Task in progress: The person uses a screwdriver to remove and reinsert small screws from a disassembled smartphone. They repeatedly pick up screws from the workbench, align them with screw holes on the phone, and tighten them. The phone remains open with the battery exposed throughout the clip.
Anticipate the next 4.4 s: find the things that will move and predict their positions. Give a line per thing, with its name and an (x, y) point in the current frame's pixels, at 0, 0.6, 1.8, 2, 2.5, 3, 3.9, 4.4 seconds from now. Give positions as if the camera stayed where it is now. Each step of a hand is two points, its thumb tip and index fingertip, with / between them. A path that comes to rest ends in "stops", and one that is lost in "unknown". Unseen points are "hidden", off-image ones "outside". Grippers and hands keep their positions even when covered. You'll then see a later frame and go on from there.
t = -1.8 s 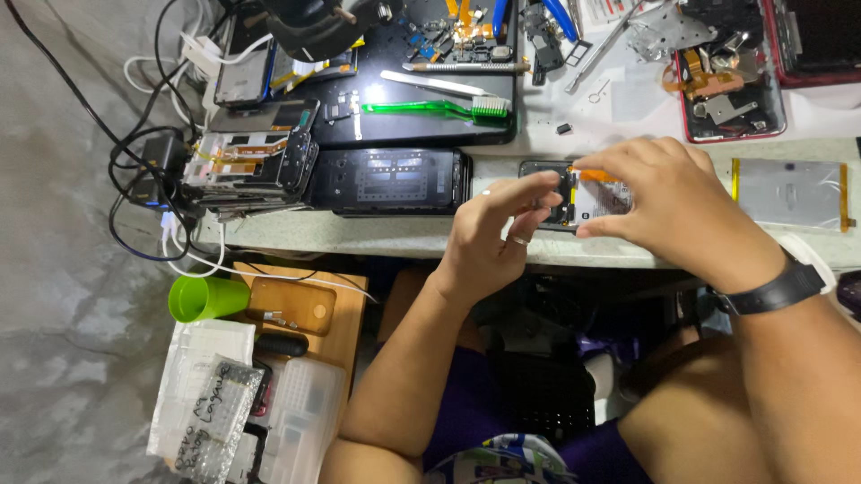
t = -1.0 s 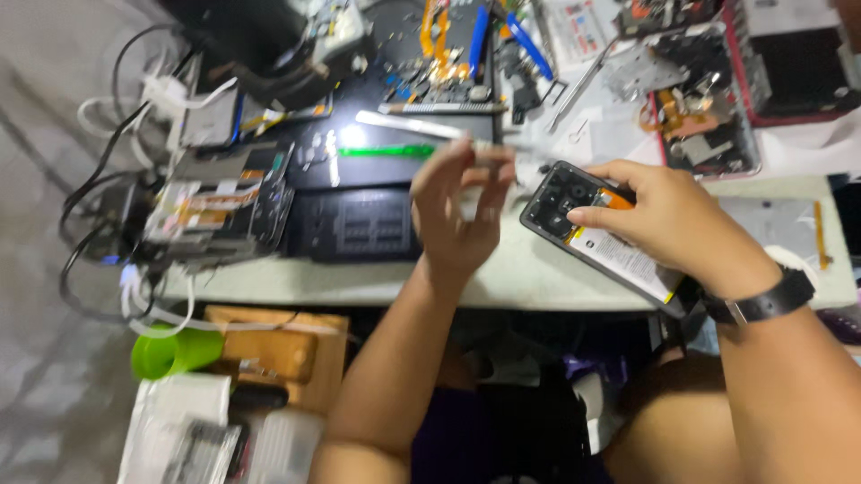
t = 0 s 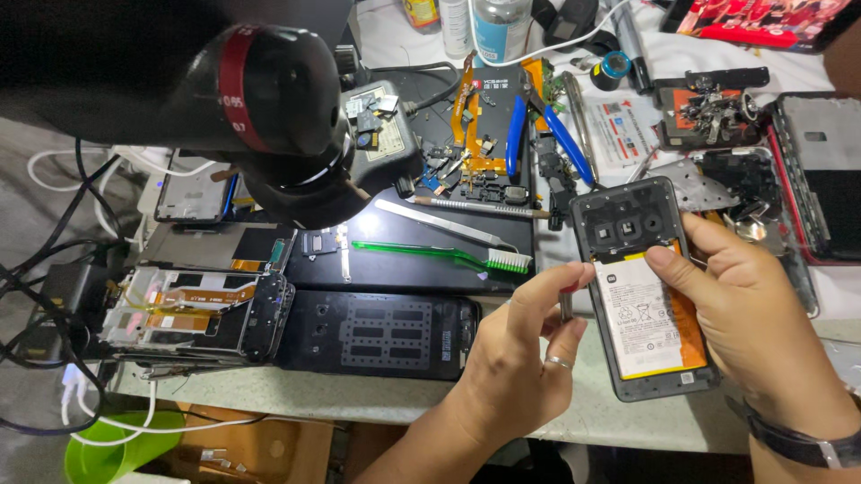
opened smartphone with exposed white and orange battery: (643, 289) (637, 288) (643, 380) (643, 389) (650, 386) (645, 384) (614, 381) (622, 392)
silver precision screwdriver with red cap: (566, 301) (555, 303) (536, 326) (525, 328) (523, 323) (529, 323) (542, 358) (551, 384)
left hand: (582, 324)/(570, 267) (561, 325)/(559, 262) (551, 316)/(529, 272) (532, 314)/(504, 268) (546, 313)/(536, 272) (556, 309)/(548, 275) (544, 329)/(536, 301) (510, 383)/(440, 352)
right hand: (654, 254)/(631, 231) (642, 262)/(635, 217) (618, 350)/(590, 295) (615, 365)/(583, 312) (622, 351)/(586, 297) (619, 352)/(578, 297) (573, 421)/(554, 337) (644, 426)/(648, 363)

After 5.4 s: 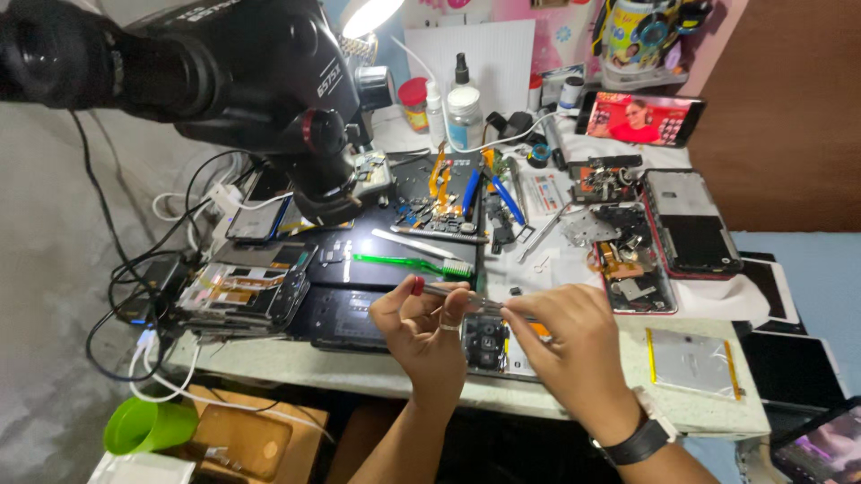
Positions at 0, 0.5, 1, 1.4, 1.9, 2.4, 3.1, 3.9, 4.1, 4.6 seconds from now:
silver precision screwdriver with red cap: (460, 296) (460, 295) (460, 292) (443, 306) (460, 318) (473, 329) (465, 316) (447, 301) (451, 305) (475, 340)
left hand: (462, 299)/(414, 283) (466, 297)/(424, 282) (456, 291)/(418, 275) (443, 311)/(386, 301) (468, 323)/(398, 322) (484, 336)/(422, 331) (486, 314)/(425, 311) (458, 308)/(399, 287) (460, 312)/(404, 290) (485, 352)/(468, 318)
right hand: (508, 318)/(516, 309) (504, 308)/(508, 300) (511, 306)/(514, 306) (532, 301)/(526, 302) (542, 305)/(536, 304) (540, 305)/(531, 302) (523, 303)/(515, 302) (522, 309)/(508, 310) (522, 306)/(514, 306) (513, 382)/(507, 359)

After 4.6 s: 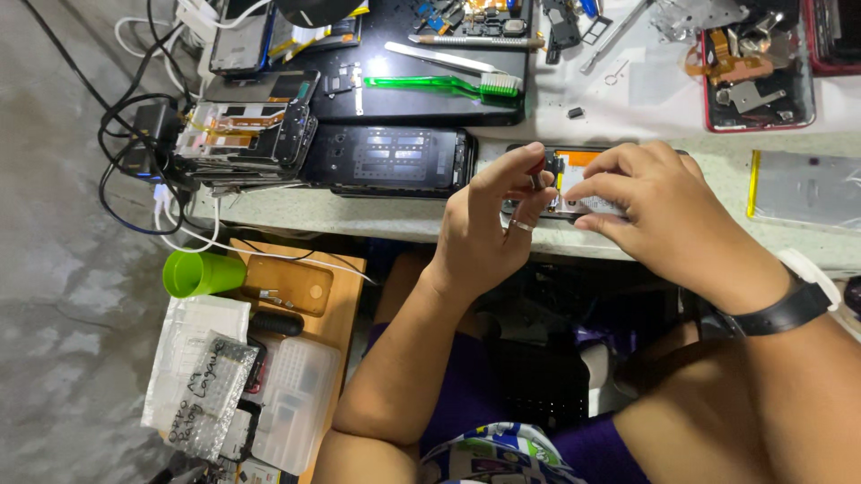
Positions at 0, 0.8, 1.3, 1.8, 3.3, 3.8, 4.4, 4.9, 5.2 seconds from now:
opened smartphone with exposed white and orange battery: (596, 183) (596, 184) (600, 186) (618, 180) (610, 184) stops
silver precision screwdriver with red cap: (537, 177) (544, 179) (561, 175) (573, 162) (589, 175) (581, 163) (568, 168) (579, 166) (575, 167)
left hand: (550, 193)/(530, 146) (556, 195)/(540, 152) (555, 199)/(553, 160) (576, 171)/(574, 135) (581, 180)/(599, 149) (563, 180)/(577, 139) (568, 178)/(570, 146) (558, 194)/(593, 139) (563, 196)/(576, 141)
right hand: (581, 228)/(575, 200) (580, 228)/(570, 197) (561, 213)/(568, 199) stops

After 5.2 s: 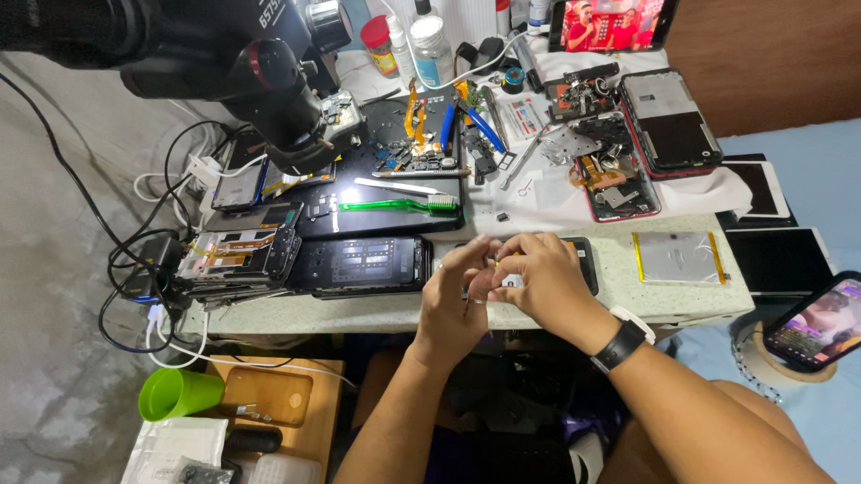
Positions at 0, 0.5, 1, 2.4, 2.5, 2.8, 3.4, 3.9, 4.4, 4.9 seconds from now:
opened smartphone with exposed white and orange battery: (525, 268) (524, 266) (515, 258) (563, 209) (555, 213) (543, 211) (537, 199) (557, 199) (563, 215) (589, 169)
silver precision screwdriver with red cap: (490, 255) (418, 207) (454, 131) (452, 129) (462, 130) (473, 126) (458, 141) (478, 150) (491, 154) (516, 165)
left hand: (488, 278)/(484, 238) (442, 210)/(381, 183) (467, 127)/(413, 106) (468, 140)/(437, 99) (474, 144)/(448, 97) (477, 142)/(464, 102) (477, 136)/(490, 132) (516, 157)/(507, 146) (515, 159)/(516, 150) (545, 178)/(543, 163)
right hand: (493, 297)/(494, 280) (498, 299)/(498, 292) (522, 258)/(515, 256) (579, 204)/(577, 184) (568, 204)/(566, 186) (560, 205)/(557, 191) (551, 200)/(549, 184) (568, 195)/(566, 189) (572, 188)/(558, 190) (608, 147)/(598, 145)

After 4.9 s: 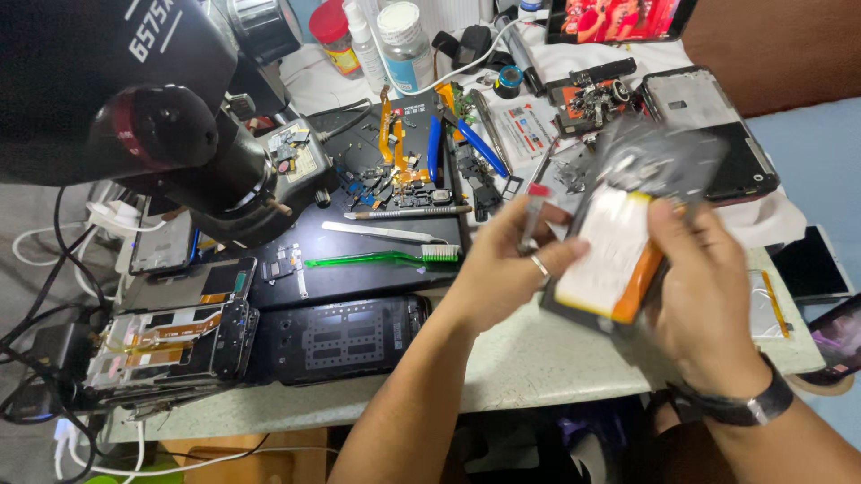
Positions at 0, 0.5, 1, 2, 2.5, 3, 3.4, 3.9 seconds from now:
opened smartphone with exposed white and orange battery: (628, 226) (643, 192) (662, 187) (585, 343) (573, 320) stops
silver precision screwdriver with red cap: (531, 222) (486, 197) (500, 201) (426, 195) (486, 201) (516, 212) (517, 201) (517, 202)
left hand: (576, 245)/(569, 219) (538, 210)/(532, 199) (547, 220)/(544, 203) (413, 170)/(454, 175) (461, 187)/(487, 188) (502, 196)/(514, 200) (509, 196)/(499, 172) (521, 205)/(488, 175)
right hand: (662, 204)/(644, 196) (706, 190)/(728, 154) (724, 188)/(753, 161) (564, 402)/(520, 317) (547, 340)/(540, 275) (596, 238)/(596, 230) (591, 235)/(590, 230) (584, 235)/(587, 218)

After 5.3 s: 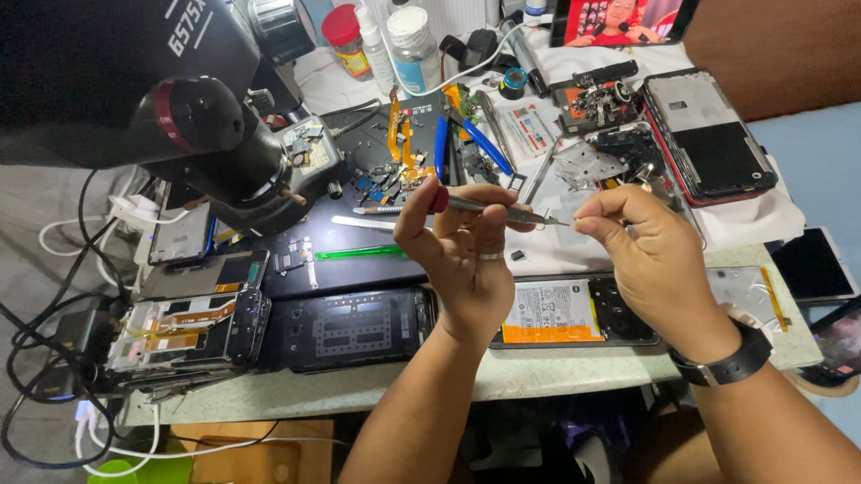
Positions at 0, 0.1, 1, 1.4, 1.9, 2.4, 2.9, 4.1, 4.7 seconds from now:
opened smartphone with exposed white and orange battery: (576, 311) (576, 311) (576, 311) (576, 311) (576, 311) (576, 311) (552, 312) (560, 323) (565, 317)
silver precision screwdriver with red cap: (496, 211) (497, 213) (496, 215) (498, 218) (497, 207) (492, 258) (468, 296) (491, 294) (486, 286)
left hand: (496, 214)/(436, 187) (498, 217)/(438, 190) (503, 218)/(438, 197) (516, 222)/(445, 200) (527, 218)/(448, 190) (486, 258)/(432, 225) (477, 297)/(455, 274) (505, 301)/(496, 268) (494, 290)/(488, 252)
right hand: (585, 224)/(587, 220) (581, 225)/(585, 221) (577, 228)/(576, 227) (576, 226)/(570, 226) (584, 219)/(567, 218) (543, 308)/(558, 291) (507, 361)/(502, 326) (518, 354)/(510, 325) (500, 317)/(504, 309)

